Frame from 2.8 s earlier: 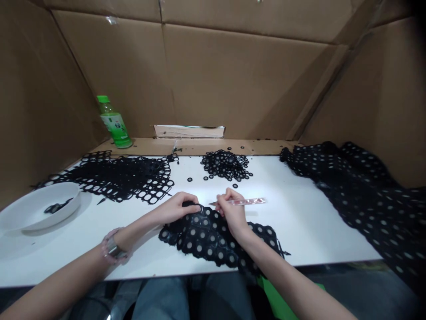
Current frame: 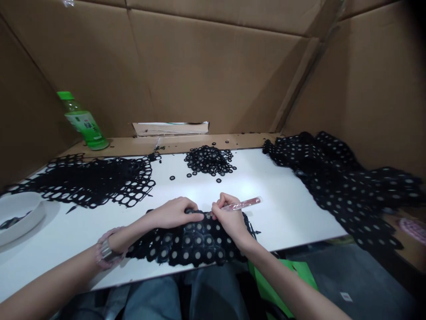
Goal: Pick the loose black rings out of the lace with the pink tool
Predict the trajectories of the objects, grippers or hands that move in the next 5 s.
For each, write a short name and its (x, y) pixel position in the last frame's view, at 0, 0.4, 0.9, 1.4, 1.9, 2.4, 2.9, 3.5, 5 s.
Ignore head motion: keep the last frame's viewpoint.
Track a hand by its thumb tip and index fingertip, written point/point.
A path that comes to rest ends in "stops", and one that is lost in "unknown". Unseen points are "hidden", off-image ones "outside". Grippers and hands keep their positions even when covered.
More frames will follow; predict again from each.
pink pointed tool: (240, 205) (236, 205) (244, 203) (244, 202) (233, 209) (255, 204) (253, 204) (245, 206) (253, 204)
black lace piece with rings: (192, 240) (191, 240) (194, 240) (194, 241) (194, 242) (198, 238) (201, 239) (198, 240) (195, 236)
left hand: (203, 214)/(194, 221) (203, 214)/(197, 221) (204, 213)/(199, 223) (209, 215)/(205, 223) (208, 216)/(203, 223) (217, 213)/(207, 221) (218, 215)/(213, 223) (217, 216)/(211, 223) (222, 213)/(216, 218)
right hand: (213, 205)/(222, 209) (212, 207)/(219, 212) (220, 201)/(229, 206) (220, 207)/(228, 210) (213, 212)/(220, 217) (231, 198)/(241, 206) (229, 208)/(237, 210) (225, 209)/(232, 214) (230, 207)/(238, 212)

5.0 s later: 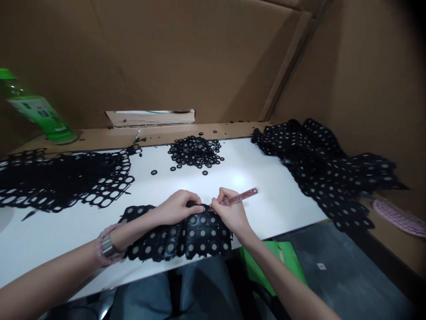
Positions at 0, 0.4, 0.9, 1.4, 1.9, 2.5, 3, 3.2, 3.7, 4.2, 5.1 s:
pink pointed tool: (238, 197) (232, 203) (241, 199) (244, 198) (231, 192) (233, 199) (230, 201) (232, 199) (264, 189) (229, 185) (242, 175)
black lace piece with rings: (176, 235) (177, 235) (174, 234) (172, 233) (170, 235) (169, 233) (169, 233) (170, 233) (177, 219) (160, 214) (184, 226)
left hand: (205, 208)/(200, 213) (206, 206)/(199, 213) (203, 205)/(199, 212) (201, 204)/(196, 212) (198, 203)/(194, 212) (196, 202)/(193, 212) (197, 201)/(193, 211) (197, 200)/(193, 209) (186, 180)/(184, 186) (148, 185)/(153, 187) (178, 185)/(176, 197)
right hand: (214, 202)/(222, 206) (211, 203)/(219, 209) (216, 199)/(223, 205) (216, 192)/(226, 200) (217, 180)/(216, 196) (209, 201)/(216, 205) (205, 201)/(213, 209) (204, 200)/(214, 207) (243, 170)/(245, 179) (214, 172)/(218, 182) (210, 165)/(218, 171)

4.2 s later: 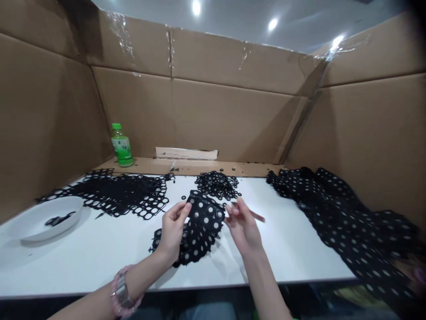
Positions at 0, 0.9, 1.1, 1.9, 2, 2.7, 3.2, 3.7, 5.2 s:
pink pointed tool: (249, 213) (259, 208) (256, 205) (227, 204) (227, 204) (224, 215) (253, 185) (234, 194) (214, 215)
black lace piece with rings: (194, 229) (211, 244) (210, 243) (202, 242) (202, 242) (199, 245) (203, 240) (205, 238) (199, 246)
left hand: (190, 204)/(191, 207) (211, 208)/(207, 219) (208, 212)/(205, 214) (197, 203)/(195, 208) (197, 203)/(195, 207) (196, 202)/(194, 207) (195, 200)/(195, 206) (194, 199)/(193, 204) (191, 200)/(191, 203)
right hand: (238, 201)/(240, 211) (234, 197)/(240, 203) (229, 195)/(236, 203) (203, 202)/(213, 210) (203, 202)/(212, 210) (200, 204)/(207, 214) (253, 170)/(226, 175) (229, 181)/(222, 182) (200, 208)/(202, 214)

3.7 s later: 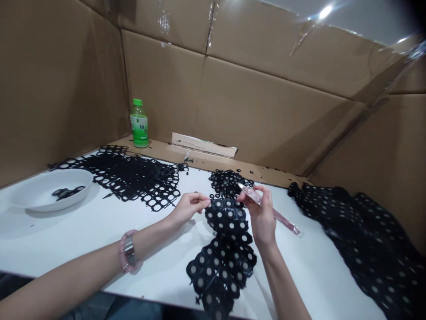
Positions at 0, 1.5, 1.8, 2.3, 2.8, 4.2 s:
pink pointed tool: (269, 209) (237, 228) (253, 216) (244, 210) (242, 225) (290, 202)
black lace piece with rings: (223, 254) (215, 263) (220, 258) (223, 255) (219, 257) (245, 211)
left hand: (214, 203)/(211, 207) (211, 203)/(209, 206) (211, 202)/(209, 205) (213, 201)/(214, 204) (217, 209)/(218, 206) (264, 179)/(257, 185)
right hand: (264, 191)/(253, 190) (220, 214)/(222, 223) (235, 204)/(234, 215) (234, 188)/(230, 195) (217, 207)/(235, 212) (272, 181)/(280, 190)

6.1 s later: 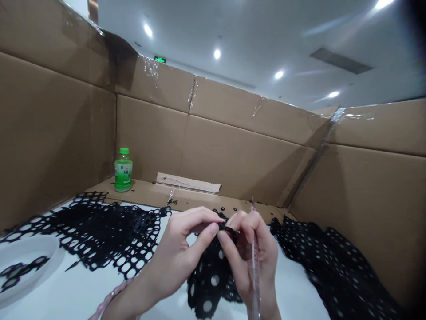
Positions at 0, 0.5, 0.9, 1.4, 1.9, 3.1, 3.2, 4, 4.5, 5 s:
pink pointed tool: (256, 264) (263, 260) (265, 263) (270, 260) (277, 269) (269, 264) (275, 264) (271, 263) (261, 263) (259, 257)
black lace piece with rings: (210, 274) (211, 263) (221, 278) (213, 284) (223, 288) (215, 283) (217, 284) (213, 276) (219, 276) (207, 278)
left hand: (217, 224)/(225, 229) (221, 239)/(228, 229) (216, 239)/(224, 230) (216, 231)/(223, 229) (226, 244)/(220, 251) (216, 244)/(208, 257) (215, 242)/(209, 254) (212, 226)/(210, 226) (217, 237)/(225, 239) (214, 231)/(218, 242)
right hand: (225, 231)/(247, 248) (230, 233)/(253, 243) (229, 235)/(253, 252) (233, 234)/(251, 240) (241, 249)/(255, 238) (231, 248)/(250, 248) (230, 252)/(252, 247) (228, 236)/(253, 239) (228, 237)/(249, 248) (224, 239)/(247, 254)

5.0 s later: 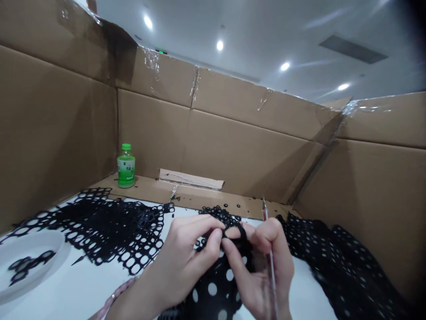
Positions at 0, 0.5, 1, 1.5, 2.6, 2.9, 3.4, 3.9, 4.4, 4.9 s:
pink pointed tool: (270, 260) (330, 260) (264, 226) (259, 232) (320, 244) (279, 240) (270, 253) (335, 274) (299, 233) (280, 222)
black lace piece with rings: (213, 281) (222, 256) (206, 252) (211, 245) (213, 245) (214, 248) (214, 274) (258, 279) (256, 271) (240, 250)
left hand: (220, 230)/(225, 242) (218, 217)/(216, 223) (198, 202)/(197, 205) (198, 204)/(200, 204) (204, 199)/(205, 203) (210, 205)/(210, 213) (223, 222)/(223, 219) (203, 187)/(205, 195) (217, 212)/(218, 213) (225, 202)/(229, 213)
right hand: (231, 239)/(257, 256) (358, 244)/(304, 213) (244, 216)/(243, 225) (238, 219)/(238, 230) (323, 218)/(270, 194) (261, 205)/(254, 214) (229, 226)/(252, 230) (275, 239)/(301, 242) (264, 226)/(275, 219) (252, 210)/(265, 208)

